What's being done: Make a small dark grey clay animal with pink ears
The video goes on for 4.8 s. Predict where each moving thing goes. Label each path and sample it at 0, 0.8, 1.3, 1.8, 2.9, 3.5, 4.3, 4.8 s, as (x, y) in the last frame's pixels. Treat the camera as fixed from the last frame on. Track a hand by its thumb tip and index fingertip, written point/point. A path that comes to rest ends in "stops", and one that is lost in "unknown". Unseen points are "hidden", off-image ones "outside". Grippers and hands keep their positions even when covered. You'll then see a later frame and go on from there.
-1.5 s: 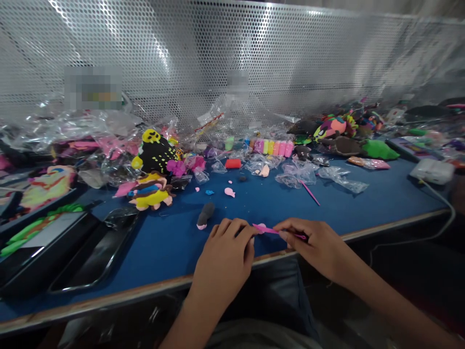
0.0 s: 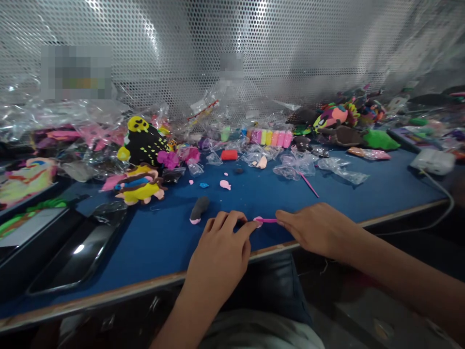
pink plastic clay knife: (273, 221) (268, 221) (273, 218) (265, 207) (264, 230) (263, 232) (273, 214) (269, 207)
small pink clay scrap: hidden hidden hidden (251, 203) (237, 206) stops
left hand: (242, 234)/(258, 223) (238, 234)/(252, 232) (234, 233)/(247, 239) (257, 207)/(255, 194) (238, 220)/(245, 219) (242, 229)/(256, 224) (243, 219)/(249, 205) (257, 208)/(264, 214)
right hand: (282, 223)/(281, 224) (280, 222)/(280, 224) (281, 220)/(291, 234) (270, 204)/(292, 222) (269, 231)/(273, 246) (269, 240)/(274, 255) (276, 214)/(293, 236) (272, 204)/(288, 228)

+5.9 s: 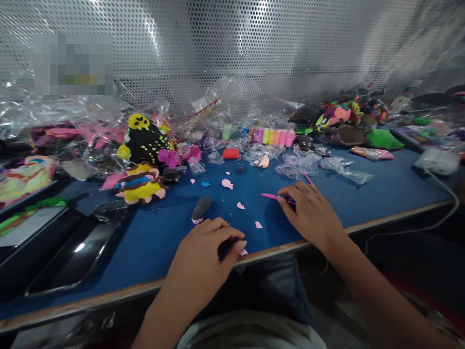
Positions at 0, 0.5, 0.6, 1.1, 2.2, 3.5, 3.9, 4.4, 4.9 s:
small pink clay bit: (243, 252) (242, 247) (240, 245) (240, 247) (241, 246) (240, 240) (241, 240) (235, 217) (223, 204)
left hand: (239, 239)/(244, 240) (239, 238)/(246, 244) (239, 237)/(246, 242) (226, 239)/(243, 239) (238, 240)/(239, 248) (237, 237)/(235, 231) (216, 228)/(216, 221) (177, 213)/(207, 198) (192, 210)/(213, 203)
right hand: (282, 197)/(279, 195) (283, 197)/(280, 199) (283, 198)/(280, 199) (283, 197)/(281, 199) (283, 197)/(281, 198) (242, 239)/(240, 243) (240, 236)/(242, 243) (235, 212)/(238, 221) (224, 199)/(229, 207)

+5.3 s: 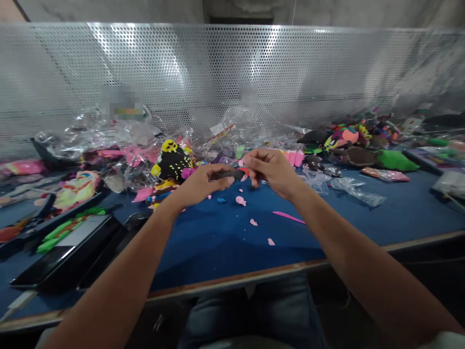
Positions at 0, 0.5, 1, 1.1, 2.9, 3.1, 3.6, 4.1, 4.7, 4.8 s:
dark grey clay animal: (232, 174) (225, 184) (232, 184) (232, 184) (216, 213) stops
yellow clay animal with pink ears: (155, 205) (155, 205) (155, 205) (155, 205) hidden (185, 171) (204, 172) (208, 172) (207, 177) (209, 181)
small pink clay bit: (241, 163) (240, 175) (242, 175) (241, 175) hidden hidden hidden hidden hidden hidden
left hand: (235, 182)/(235, 176) (227, 170)/(231, 182) (231, 177)/(233, 180) (233, 179)/(234, 181) unknown
right hand: (243, 161)/(246, 169) (241, 173)/(243, 178) (241, 172)/(244, 177) (241, 173)/(244, 178) (257, 177)/(250, 179) (231, 173)/(225, 172) (215, 180)/(213, 168) (211, 181)/(216, 172) (212, 183)/(216, 172) (218, 174)/(218, 171)

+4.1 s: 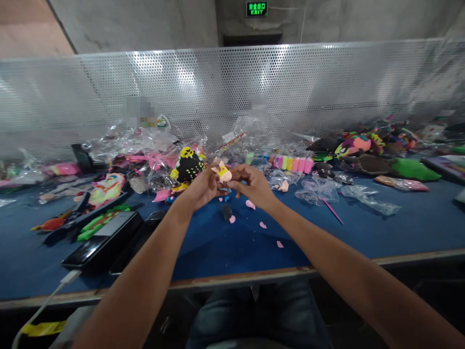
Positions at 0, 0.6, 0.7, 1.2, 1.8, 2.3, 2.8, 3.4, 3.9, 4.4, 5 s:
yellow clay animal with pink ears: (223, 174) (222, 179) (225, 183) (230, 187) (230, 188) (230, 190) (221, 187) (197, 205) stops
left hand: (223, 164)/(229, 169) (226, 167)/(227, 171) (229, 168)/(230, 174) (238, 169)/(236, 184) (235, 164)/(236, 184) (236, 165)/(236, 185) (207, 157)/(210, 160) (155, 148)/(160, 153) (172, 144)/(178, 155) (266, 227)/(263, 227) (274, 223)/(275, 222)
right hand: (226, 183)/(230, 175) (228, 184)/(230, 175) (233, 177)/(232, 174) (240, 169)/(240, 181) (239, 170)/(239, 180) (239, 170)/(238, 180) (218, 199)/(217, 176) (200, 223)/(191, 204) (222, 188)/(218, 180) (263, 198)/(259, 197) (262, 193)/(255, 193)

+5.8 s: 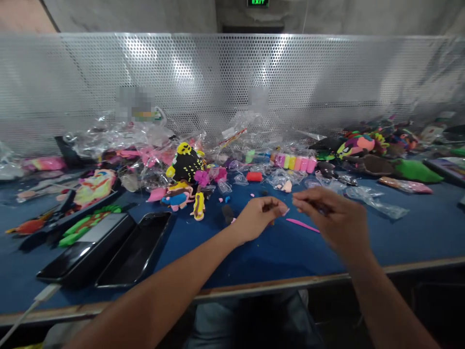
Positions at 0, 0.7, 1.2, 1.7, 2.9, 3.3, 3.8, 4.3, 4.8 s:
dark grey clay animal: (229, 214) (229, 214) (229, 214) (229, 214) (229, 214) (229, 214) (229, 214) (230, 216) (242, 195)
flat pink clay piece: (286, 210) (293, 217) (292, 217) (287, 216) (288, 219) (291, 223) (276, 220) (250, 190) (256, 179)
left hand: (294, 212)/(286, 218) (295, 213)/(292, 218) (295, 217)/(286, 212) (294, 214)/(287, 221) (287, 203)/(287, 207) (301, 223)/(286, 230) (247, 173)/(247, 177) (224, 219)/(237, 205) (241, 188)/(243, 195)
right hand: (294, 199)/(292, 198) (297, 216)/(293, 220) (292, 218)/(287, 216) (290, 220)/(281, 212) (290, 217)/(288, 211) (289, 225)/(286, 223) (275, 218)/(281, 228) (248, 188)/(247, 188) (254, 180)/(256, 185)

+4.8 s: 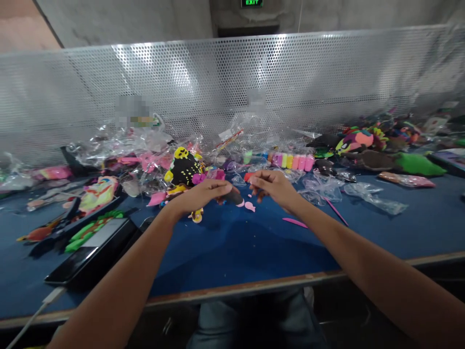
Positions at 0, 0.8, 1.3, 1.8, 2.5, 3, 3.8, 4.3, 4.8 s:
flat pink clay piece: (251, 179) (238, 189) (236, 190) (233, 190) (233, 191) (235, 193) (237, 194) (236, 191) (234, 190)
left hand: (235, 189)/(238, 195) (233, 168)/(234, 186) (234, 169)/(236, 187) (233, 171)/(235, 190) (235, 175)/(237, 191) (238, 178)/(241, 193) (239, 178)/(241, 194) (237, 178)/(240, 192) (235, 174)/(239, 190)
right hand: (247, 180)/(251, 186) (235, 190)/(235, 188) (236, 192)/(231, 187) (236, 189)/(235, 190) (237, 188)/(233, 188) (235, 192)/(235, 193) (235, 191)/(236, 195) (234, 192)/(238, 195) (240, 191)/(231, 189)

